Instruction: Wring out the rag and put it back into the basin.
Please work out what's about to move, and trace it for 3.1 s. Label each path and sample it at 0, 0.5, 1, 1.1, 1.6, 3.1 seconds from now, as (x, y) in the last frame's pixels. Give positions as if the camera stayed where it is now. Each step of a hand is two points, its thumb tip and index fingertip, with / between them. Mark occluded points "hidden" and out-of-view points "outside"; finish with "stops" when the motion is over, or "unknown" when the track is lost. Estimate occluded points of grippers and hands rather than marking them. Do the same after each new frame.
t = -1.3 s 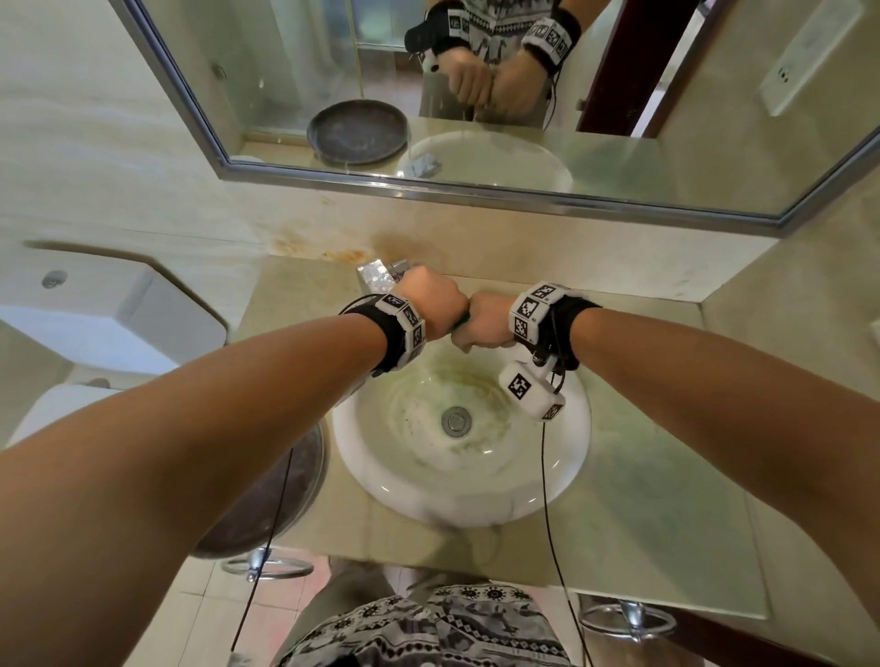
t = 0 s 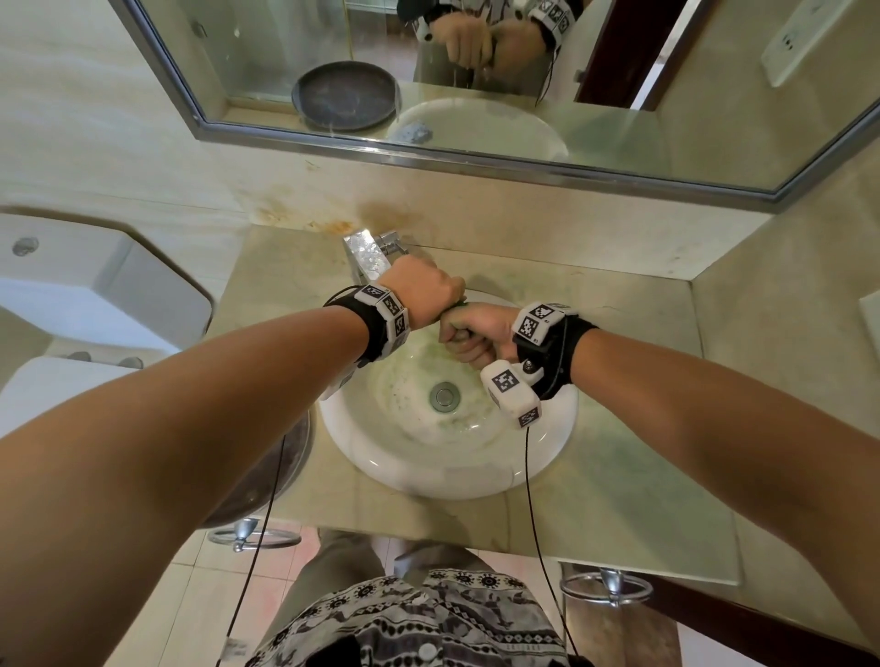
green rag: (459, 315) (454, 311) (448, 297) (445, 302) (441, 288) (183, 427)
left hand: (459, 292)/(439, 289) (446, 323)/(452, 290) (458, 275)/(444, 275) (451, 268)/(440, 271) (427, 263)/(422, 262) (161, 434)/(165, 392)
right hand: (444, 340)/(468, 329) (443, 345)/(444, 330) (457, 265)/(454, 273) (455, 258)/(448, 270) (459, 270)/(445, 276) (202, 422)/(181, 389)

